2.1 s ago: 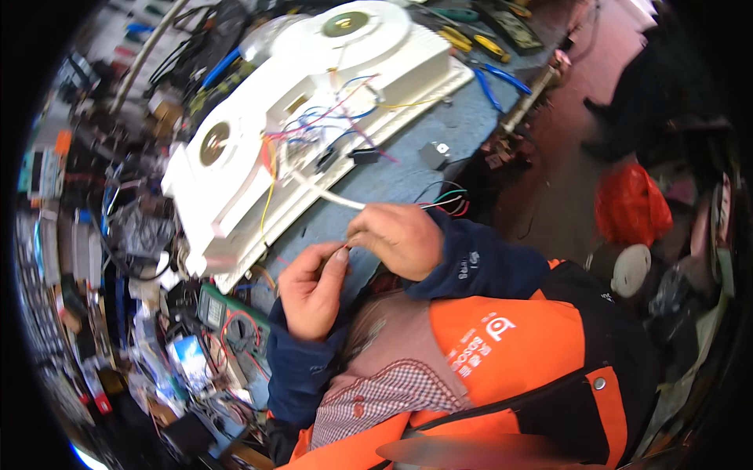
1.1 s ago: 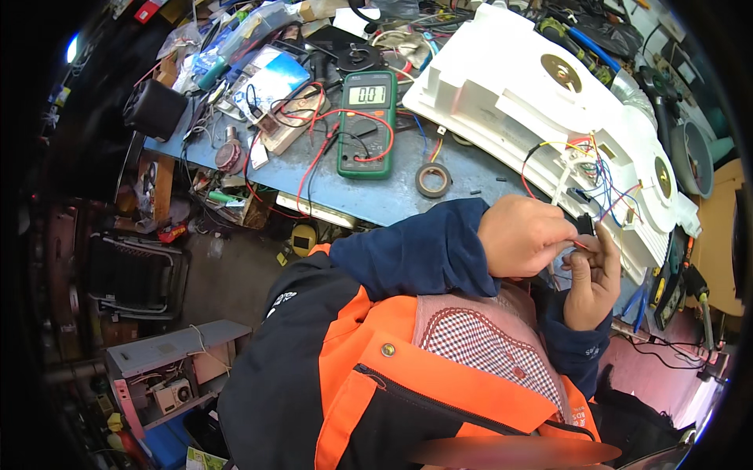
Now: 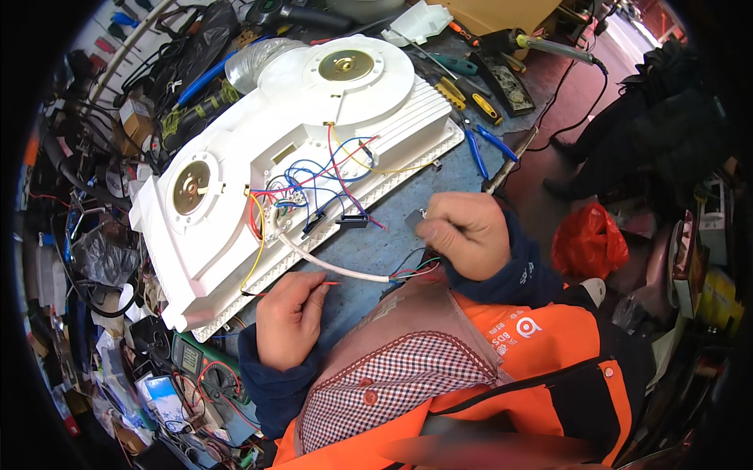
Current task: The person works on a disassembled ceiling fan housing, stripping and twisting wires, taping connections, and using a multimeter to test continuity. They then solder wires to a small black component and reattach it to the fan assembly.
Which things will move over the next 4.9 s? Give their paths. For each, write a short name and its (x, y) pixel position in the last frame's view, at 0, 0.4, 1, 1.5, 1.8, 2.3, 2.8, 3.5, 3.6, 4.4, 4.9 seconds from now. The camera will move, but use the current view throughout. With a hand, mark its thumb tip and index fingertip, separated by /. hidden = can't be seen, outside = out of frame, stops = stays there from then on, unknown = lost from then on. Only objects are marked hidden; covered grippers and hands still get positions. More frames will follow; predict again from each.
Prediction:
gray capacitor with metal tab: (415, 221) (415, 221) (415, 221) (415, 221) (415, 221) (415, 221) (413, 245) (305, 350) stops
red test lead with clip: (219, 369) (219, 369) (219, 369) (219, 369) (219, 369) (219, 369) (219, 369) (219, 369) (219, 369) (200, 392) (204, 363)
black test probe with lead: hidden hidden hidden hidden hidden hidden hidden (221, 378) (219, 376) (189, 401) (186, 400)
left hand: (319, 289)/(321, 277) (290, 326)/(288, 311) (171, 346)/(166, 340) (165, 338)/(161, 329) (168, 349)/(153, 337) (181, 387)/(176, 377) (209, 411)/(200, 406) (230, 384)/(222, 389) (232, 388)/(230, 393) (200, 416)/(198, 416) (183, 367)/(178, 370)
right hand: (415, 232)/(431, 235) (479, 156)/(480, 184) (516, 115)/(507, 138) (488, 111)/(493, 119) (487, 113)/(492, 112) (461, 198)/(456, 171) (417, 271)/(396, 235) (326, 354)/(296, 343) (328, 355)/(302, 344) (331, 358)/(319, 353) (335, 367)/(326, 362)

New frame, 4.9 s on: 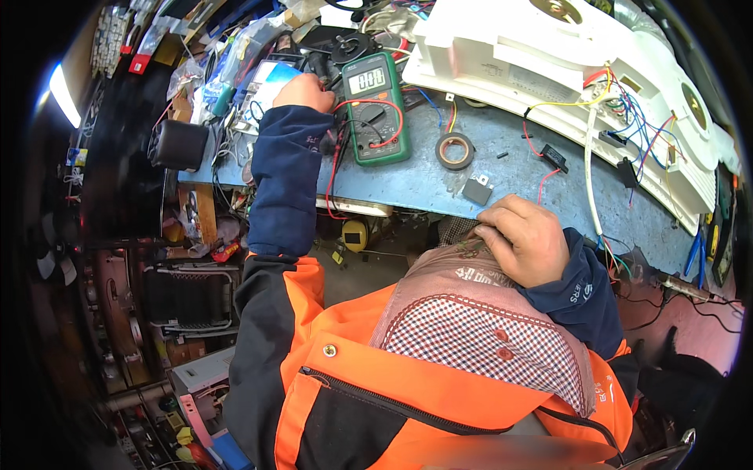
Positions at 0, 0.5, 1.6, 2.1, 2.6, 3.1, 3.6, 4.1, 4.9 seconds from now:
gray capacitor with metal tab: (476, 192) (476, 192) (476, 192) (472, 191) (476, 193) (456, 186) (330, 186) (380, 181) (368, 183)
red test lead with clip: (365, 101) (322, 112) (543, 194) (537, 179) (541, 187) (514, 185) (410, 216) (406, 209) (389, 220)
black test probe with lead: (298, 108) (298, 104) (421, 167) (421, 170) (449, 189) (474, 208) (429, 184) (402, 194) (406, 188)
left hand: (326, 90)/(316, 89) (229, 90)/(237, 90) (514, 269)/(530, 243) (479, 205)/(467, 172) (483, 206)/(463, 184) (457, 194)/(439, 170) (308, 188)/(320, 162) (378, 187)/(379, 166) (366, 184)/(372, 165)
right hand: (484, 231)/(486, 220) (483, 229)/(486, 216) (510, 265)/(507, 250) (526, 215)/(518, 197) (511, 195)/(510, 185) (508, 210)/(502, 192) (457, 182)/(450, 174) (416, 202)/(420, 192) (410, 198)/(421, 184)

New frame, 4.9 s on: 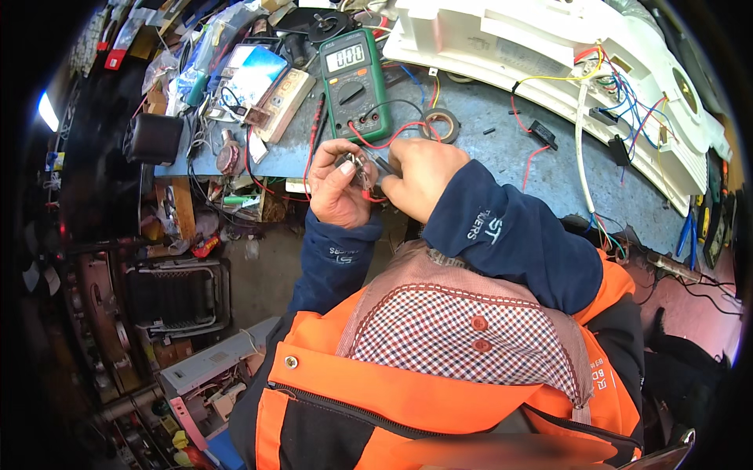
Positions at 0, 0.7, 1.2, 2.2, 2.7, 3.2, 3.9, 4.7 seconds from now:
gray capacitor with metal tab: (347, 163) (437, 142) (445, 144) (443, 145) (442, 145) (442, 144) (442, 145) (420, 144)
red test lead with clip: (372, 197) (455, 191) (461, 196) (464, 197) (463, 197) (464, 197) (463, 197) (448, 196)
black test probe with lead: (387, 168) (519, 153) (506, 154) (505, 155) (503, 154) (503, 154) (502, 153) (461, 166)
left hand: (345, 164)/(350, 144) (441, 154)/(436, 123) (448, 159)/(435, 130) (451, 159)/(438, 134) (448, 159)/(438, 134) (450, 159)/(436, 134) (445, 158)/(437, 134) (426, 154)/(407, 121)
right hand: (392, 178)/(403, 163) (503, 147)/(500, 104) (493, 144)/(479, 135) (489, 148)/(478, 137) (486, 149)/(476, 137) (485, 148)/(476, 137) (487, 149)/(478, 137) (440, 176)/(437, 170)

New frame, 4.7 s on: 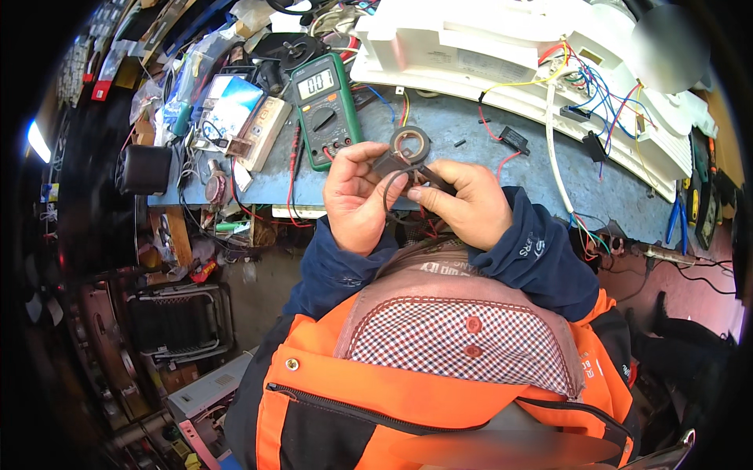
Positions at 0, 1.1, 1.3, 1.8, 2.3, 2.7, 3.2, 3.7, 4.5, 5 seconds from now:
green digital multimeter: (326, 112) (326, 112) (326, 112) (326, 112) (326, 112) (326, 112) (326, 112) (326, 112) (325, 114) (271, 128)
gray capacitor with metal tab: (389, 166) (225, 136) (270, 141) (406, 152) (427, 142) (428, 144) (427, 142) (444, 129) (439, 140) (438, 135)
red test lead with clip: (424, 211) (370, 191) (370, 191) (370, 191) (370, 191) (370, 191) (370, 191) (370, 191) (347, 204) (261, 224)
black test probe with lead: (435, 180) (363, 163) (363, 163) (363, 163) (363, 163) (363, 163) (363, 163) (363, 163) hidden hidden
left hand: (397, 174)/(376, 143) (236, 140)/(231, 130) (282, 150)/(272, 132) (378, 144)/(375, 126) (338, 108)/(317, 127) (335, 115)/(316, 127) (329, 128)/(318, 124) (354, 146)/(300, 127) (323, 139)/(315, 143) (263, 170)/(232, 155)
right hand: (413, 194)/(412, 187) (392, 186)/(384, 153) (397, 180)/(390, 152) (417, 163)/(422, 148) (433, 150)/(441, 138) (432, 157)/(436, 139) (432, 155)/(435, 138) (439, 139)/(446, 115) (429, 153)/(432, 136) (400, 183)/(407, 115)

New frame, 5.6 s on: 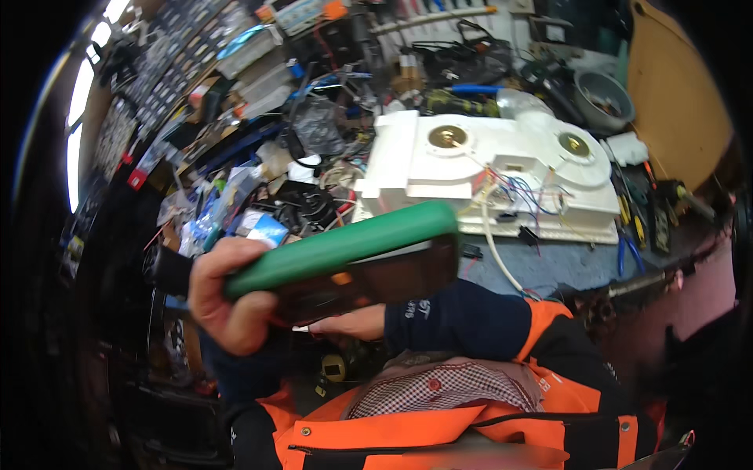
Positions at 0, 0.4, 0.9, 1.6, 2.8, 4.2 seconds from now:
green digital multimeter: (347, 266) (275, 269) (267, 324) (281, 254) (343, 221) (304, 172)
red test lead with clip: (300, 298) (291, 293) (274, 319) (172, 294) (290, 244) hidden
left hand: (285, 304)/(255, 247) (244, 275)/(235, 259) (269, 331)/(263, 305) (161, 248)/(189, 228) (269, 233)/(297, 210) (252, 164)/(247, 155)
right hand: (310, 330)/(308, 325) (305, 344)/(309, 343) (316, 328)/(311, 302) (329, 318)/(319, 305) (410, 234)/(404, 196) (493, 320)/(489, 310)

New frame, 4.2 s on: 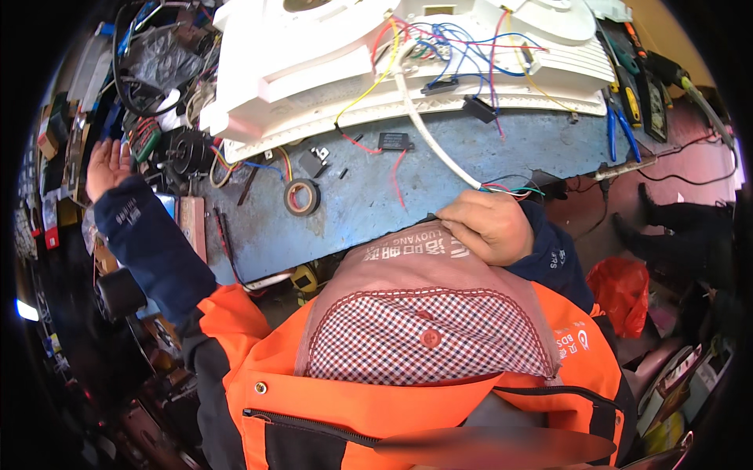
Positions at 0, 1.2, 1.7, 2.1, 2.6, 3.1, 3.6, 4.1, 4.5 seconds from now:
soldering iron with clear and yellow handle: (706, 108) (706, 108) (706, 108) (706, 108) (707, 111) (709, 114) (710, 117) (702, 196) (696, 190)
left hand: (109, 149)/(103, 142) (408, 206)/(405, 199) (380, 176)/(378, 171) (396, 180)/(395, 162) (433, 206)/(451, 183) (466, 190)/(477, 177) (458, 168)/(466, 158) (452, 170)/(463, 160) (450, 168)/(460, 158)
right hand: (451, 227)/(442, 217) (547, 209)/(548, 201) (521, 143)/(522, 132) (538, 143)/(537, 130) (550, 137)/(544, 123) (538, 140)/(535, 129) (687, 100)/(689, 103) (696, 167)/(698, 172) (688, 162)/(689, 167)

